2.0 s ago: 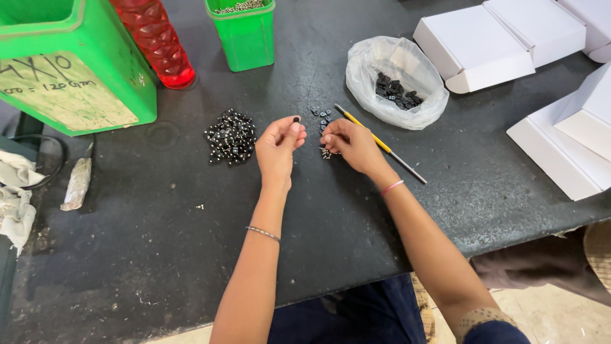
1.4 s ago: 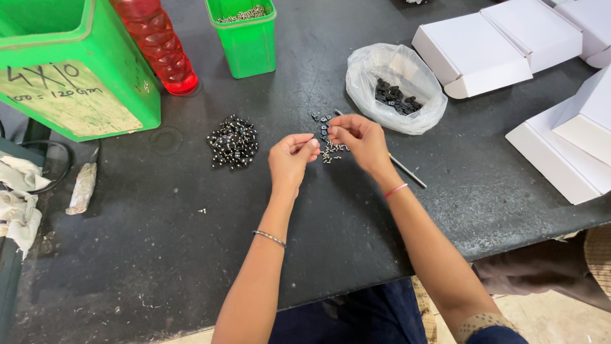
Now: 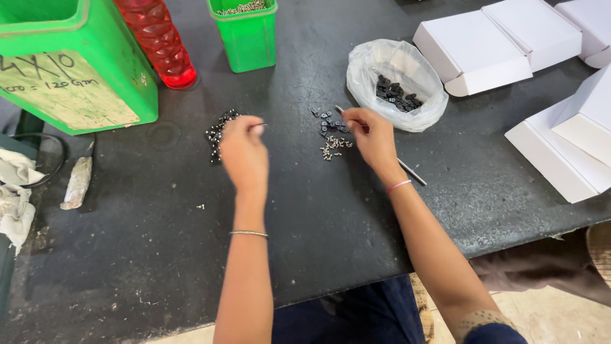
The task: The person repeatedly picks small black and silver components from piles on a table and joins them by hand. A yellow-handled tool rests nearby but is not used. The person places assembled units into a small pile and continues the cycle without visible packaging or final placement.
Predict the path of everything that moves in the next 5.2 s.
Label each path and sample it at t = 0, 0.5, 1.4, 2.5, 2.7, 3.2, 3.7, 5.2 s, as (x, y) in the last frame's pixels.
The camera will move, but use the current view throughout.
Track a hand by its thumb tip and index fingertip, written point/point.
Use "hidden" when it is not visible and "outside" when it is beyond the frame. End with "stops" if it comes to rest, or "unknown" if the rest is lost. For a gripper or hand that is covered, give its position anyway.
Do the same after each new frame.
left hand: (257, 126)/(256, 121) (297, 131)/(291, 124) (313, 137)/(309, 133) (320, 141)/(317, 136) (321, 141)/(320, 136) (324, 138)/(323, 130) (315, 134)/(315, 122) (322, 140)/(321, 135)
right hand: (350, 122)/(346, 114) (335, 127)/(335, 122) (355, 148)/(351, 139) (329, 140)/(332, 137) (331, 141)/(334, 137) (344, 129)/(341, 123) (344, 142)/(343, 135) (330, 136)/(324, 129)

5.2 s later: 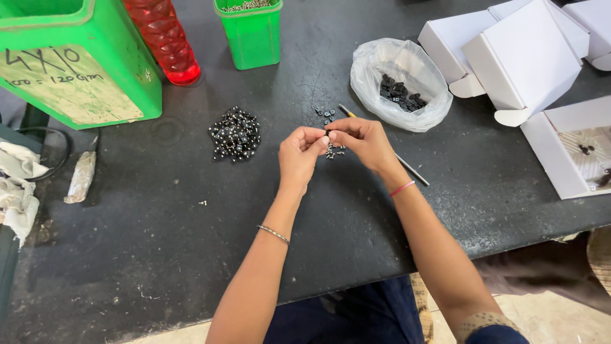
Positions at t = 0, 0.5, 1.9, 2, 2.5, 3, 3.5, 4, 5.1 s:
small black plastic component: (327, 133) (327, 134) (261, 141) (258, 142) hidden hidden hidden hidden hidden
left hand: (325, 138)/(324, 134) (325, 140)/(324, 135) (272, 143)/(265, 136) (268, 144)/(263, 139) (327, 141)/(325, 136) (319, 140)/(319, 132) (322, 141)/(321, 134) (326, 143)/(324, 139) (327, 137)/(326, 130)
right hand: (333, 135)/(328, 128) (333, 135)/(329, 131) (345, 136)/(348, 132) (346, 136)/(349, 132) (341, 140)/(337, 133) (351, 149)/(347, 144) (338, 140)/(339, 136) (333, 142)/(335, 137) (341, 133)/(339, 125)

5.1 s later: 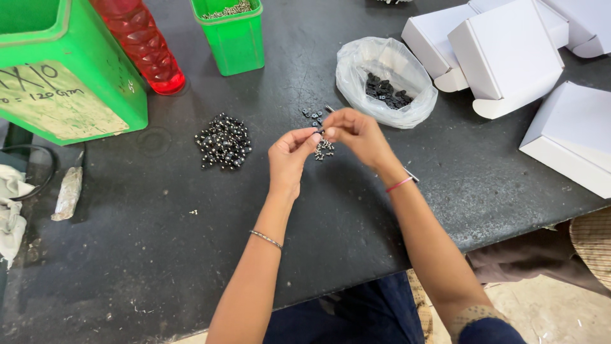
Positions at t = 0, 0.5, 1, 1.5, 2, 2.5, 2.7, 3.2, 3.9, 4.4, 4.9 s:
small black plastic component: (320, 131) (306, 127) (312, 133) (315, 134) (319, 135) (321, 136) (325, 138) (321, 137) (202, 137) hidden hidden
small black plastic component: hidden hidden hidden hidden hidden hidden hidden hidden hidden (335, 126) (319, 137)
left hand: (316, 138)/(315, 131) (306, 133)/(305, 125) (312, 138)/(310, 131) (314, 139)/(312, 134) (319, 140)/(318, 135) (320, 140)/(320, 137) (323, 143)/(322, 139) (318, 138)/(316, 134) (206, 143)/(201, 129) (220, 128)/(217, 122) (315, 140)/(313, 133)
right hand: (330, 133)/(327, 125) (334, 143)/(333, 137) (332, 133)/(333, 129) (321, 135)/(322, 130) (327, 136)/(322, 131) (327, 138)/(323, 133) (327, 136)/(330, 133) (325, 129)/(326, 129) (345, 135)/(340, 127) (342, 129)/(343, 123) (325, 140)/(326, 132)

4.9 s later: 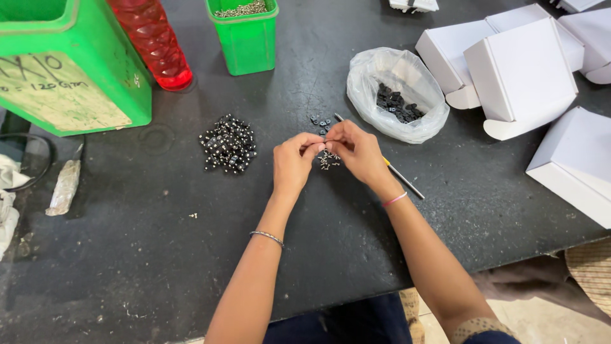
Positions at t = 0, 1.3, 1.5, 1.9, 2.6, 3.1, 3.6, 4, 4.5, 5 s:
small black plastic component: (325, 141) (309, 135) (310, 135) (311, 137) (317, 142) (316, 142) (313, 145) (313, 145) (314, 136) (300, 133)
left hand: (320, 145)/(318, 137) (307, 139)/(307, 131) (307, 140)/(307, 132) (308, 141)/(308, 133) (316, 146)/(315, 141) (314, 145)/(313, 140) (311, 149)/(311, 144) (311, 149)/(311, 144) (308, 141)/(308, 136) (301, 138)/(303, 131)
right hand: (331, 145)/(332, 138) (337, 148)/(337, 145) (339, 147)/(338, 143) (338, 150)/(337, 142) (335, 139)/(337, 136) (323, 145)/(326, 141) (321, 145)/(320, 138) (321, 147)/(317, 140) (335, 134)/(331, 128) (336, 151)/(333, 143)

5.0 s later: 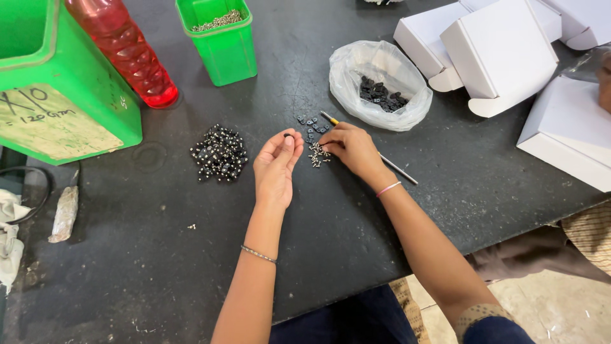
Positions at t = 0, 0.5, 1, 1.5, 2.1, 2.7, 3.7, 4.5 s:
yellow-handled screwdriver: (369, 148) (369, 148) (369, 148) (369, 148) (369, 148) (369, 148) (368, 149) (350, 136)
small black plastic component: (288, 136) (287, 139) (292, 142) (308, 141) (312, 143) (312, 145) (289, 137) (281, 138)
left hand: (290, 140)/(292, 133) (291, 142)/(291, 137) (296, 144)/(297, 141) (308, 147)/(304, 141) (313, 147)/(310, 146) (312, 148)/(310, 150) (288, 142)/(288, 133) (278, 140)/(282, 134)
right hand: (326, 149)/(323, 142) (322, 146)/(322, 142) (317, 141)/(318, 137) (316, 145)/(316, 140) (319, 145)/(319, 139) (318, 147)/(313, 142) (347, 137)/(353, 135) (320, 142)/(319, 134)

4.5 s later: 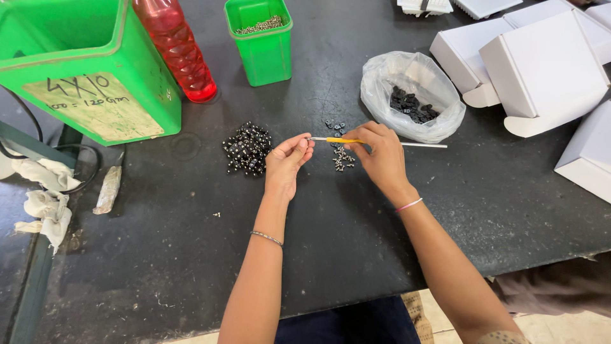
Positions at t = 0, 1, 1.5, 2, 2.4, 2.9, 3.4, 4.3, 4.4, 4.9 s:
yellow-handled screwdriver: (377, 142) (381, 142) (378, 147) (411, 156) stops
small black plastic component: (307, 139) (309, 142) (312, 144) (249, 139) hidden hidden hidden hidden hidden hidden
small black plastic component: hidden hidden hidden hidden (349, 135) (334, 146) (323, 143) (332, 145) stops
left hand: (305, 141)/(309, 135) (308, 142)/(311, 138) (310, 144)/(313, 139) (253, 144)/(248, 132) (316, 147)/(314, 138) (331, 149)/(327, 143) (320, 144)/(318, 146) (327, 148)/(326, 142) (329, 149)/(327, 143) (331, 152)/(331, 146)
right hand: (346, 146)/(346, 138) (348, 146)/(349, 141) (346, 149)/(345, 144) (384, 139)/(388, 130) (358, 138)/(355, 132) (340, 149)/(340, 142) (337, 154)/(339, 149) (343, 148)/(340, 143) stops

